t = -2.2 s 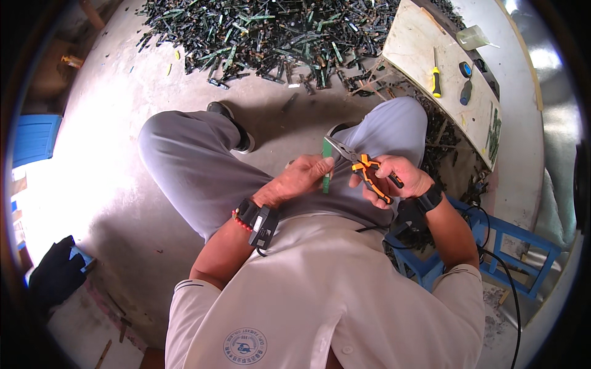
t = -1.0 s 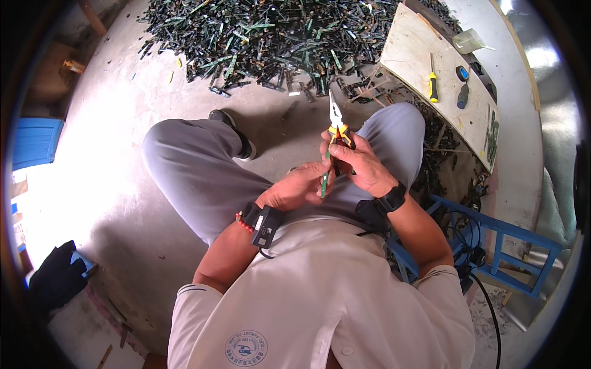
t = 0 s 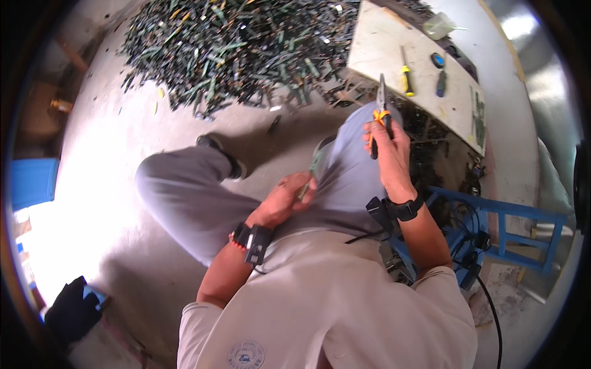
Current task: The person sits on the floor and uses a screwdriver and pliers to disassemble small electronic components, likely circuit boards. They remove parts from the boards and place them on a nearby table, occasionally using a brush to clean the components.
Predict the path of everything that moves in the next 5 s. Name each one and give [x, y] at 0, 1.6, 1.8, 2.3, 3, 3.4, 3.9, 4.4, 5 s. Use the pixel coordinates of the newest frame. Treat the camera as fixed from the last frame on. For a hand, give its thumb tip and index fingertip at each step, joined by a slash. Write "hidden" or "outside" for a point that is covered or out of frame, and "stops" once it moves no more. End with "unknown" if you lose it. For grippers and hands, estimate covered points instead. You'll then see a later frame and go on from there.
green circuit board strip: [311, 175] [301, 147] [292, 147] [297, 153] [290, 164] [311, 126] [359, 91] [361, 69] [357, 70]
orange and black needle-nose pliers: [382, 115] [456, 96] stops
pale green toothbrush: [455, 28] [447, 27] [446, 27] [461, 34] [457, 38] [452, 49] [422, 81] [410, 84] [386, 82]
left hand: [307, 173]/[314, 188] [298, 146]/[304, 156] [291, 147]/[297, 157] [295, 151]/[301, 161] [289, 162]/[295, 170] [309, 129]/[315, 142] [359, 96]/[362, 110] [356, 70]/[362, 88] [355, 74]/[359, 91]
right hand: [376, 122]/[372, 119] [460, 21]/[460, 26] [459, 21]/[457, 24] [483, 39]/[479, 37] [472, 49]/[469, 45] [466, 78]/[460, 73] [422, 119]/[413, 106] [409, 115]/[407, 111] [394, 107]/[393, 95]

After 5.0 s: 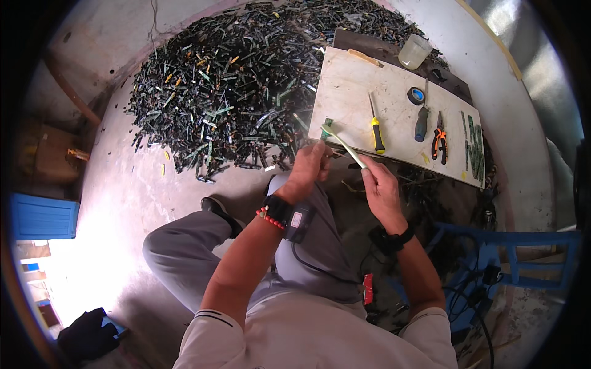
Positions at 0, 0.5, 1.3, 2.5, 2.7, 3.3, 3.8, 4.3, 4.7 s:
pale green toothbrush: [347, 148] [348, 150] [353, 135] [358, 136] [346, 157] [361, 132] [348, 154] [361, 143] [348, 151]

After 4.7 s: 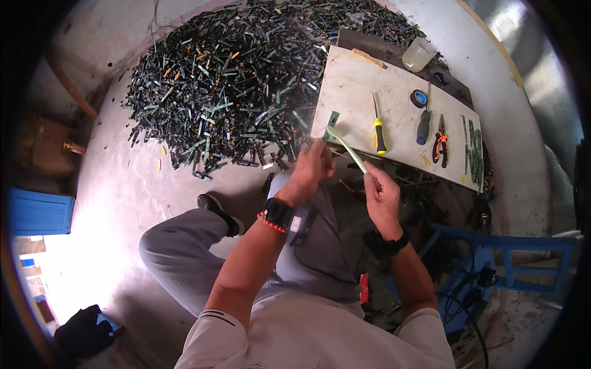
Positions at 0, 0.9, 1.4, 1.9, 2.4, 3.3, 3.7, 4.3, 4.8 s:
pale green toothbrush: [350, 151] [352, 152] [356, 154] [362, 154] [355, 156] [352, 161] [356, 150] [349, 170] [352, 168]
right hand: [367, 176]/[366, 164] [369, 175]/[369, 163] [371, 176]/[370, 166] [374, 178]/[376, 165] [374, 174]/[374, 163] [368, 183]/[367, 173] [369, 175]/[367, 167] [365, 194]/[364, 183] [368, 189]/[364, 179]

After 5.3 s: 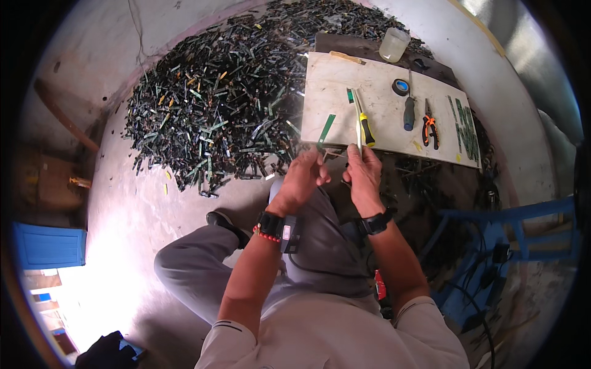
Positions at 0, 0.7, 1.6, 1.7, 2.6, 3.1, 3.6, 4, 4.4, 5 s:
green circuit board strip: [325, 132] [334, 142] [338, 174] [338, 171] [335, 157] [330, 140] [328, 145] [330, 145] [330, 147] [332, 150]
pale green toothbrush: [357, 125] [341, 122] [337, 165] [336, 161] [368, 118] [343, 166] [356, 155] [350, 161] [358, 158] [363, 157]
left hand: [311, 148]/[320, 162] [317, 160]/[332, 183] [328, 173]/[331, 184] [330, 172]/[333, 185] [318, 163]/[326, 177] [310, 149]/[322, 163] [310, 149]/[324, 166] [311, 150]/[325, 167] stops
right hand: [352, 145]/[348, 150] [344, 154]/[340, 150] [359, 174]/[354, 166] [358, 171]/[355, 164] [377, 142]/[377, 144] [357, 185]/[356, 173] [366, 175]/[366, 164] [362, 185]/[362, 175] [368, 184]/[367, 174] [373, 180]/[372, 170]

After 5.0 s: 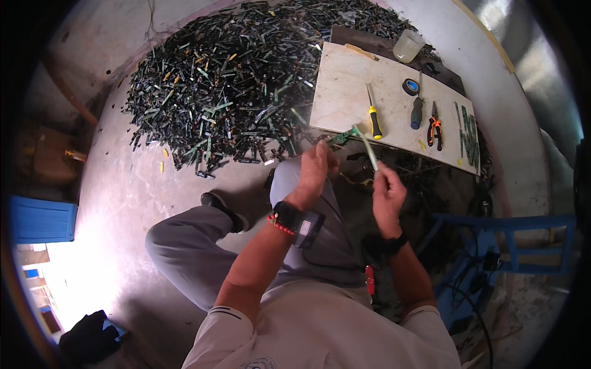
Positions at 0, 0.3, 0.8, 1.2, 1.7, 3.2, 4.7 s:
pale green toothbrush: [369, 149] [364, 152] [353, 160] [367, 152] [378, 134] [370, 110] [361, 152]
left hand: [320, 138]/[332, 158] [322, 139]/[334, 158] [321, 139]/[335, 158] [322, 140]/[334, 158] [324, 141]/[331, 158] [326, 150]/[332, 168] [323, 147]/[333, 163]
right hand: [377, 172]/[377, 163] [371, 177]/[372, 168] [370, 182]/[370, 172] [375, 179]/[374, 169] [380, 159]/[377, 156] [367, 138]/[364, 134] [370, 171]/[374, 163]

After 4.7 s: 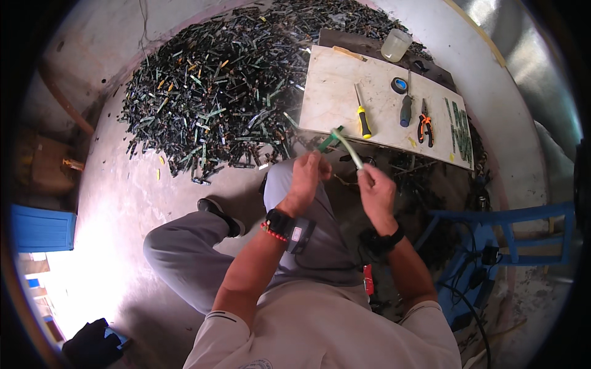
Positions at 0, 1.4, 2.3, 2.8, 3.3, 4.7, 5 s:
green circuit board strip: [330, 139] [336, 155] [460, 139] [467, 145] hidden hidden hidden
pale green toothbrush: [351, 151] [344, 142] [451, 133] [484, 143] [429, 106] [397, 39] [397, 39]
left hand: [314, 148]/[324, 163] [318, 158]/[323, 172] [317, 158]/[321, 175] [319, 159]/[323, 177] [293, 172]/[298, 188] [266, 221]/[271, 228] [280, 217]/[286, 225]
right hand: [361, 170]/[365, 162] [352, 160]/[355, 152] [442, 143]/[439, 148] [474, 145]/[470, 149] [423, 117]/[421, 121] [276, 128]/[275, 124] [269, 173]/[273, 171]

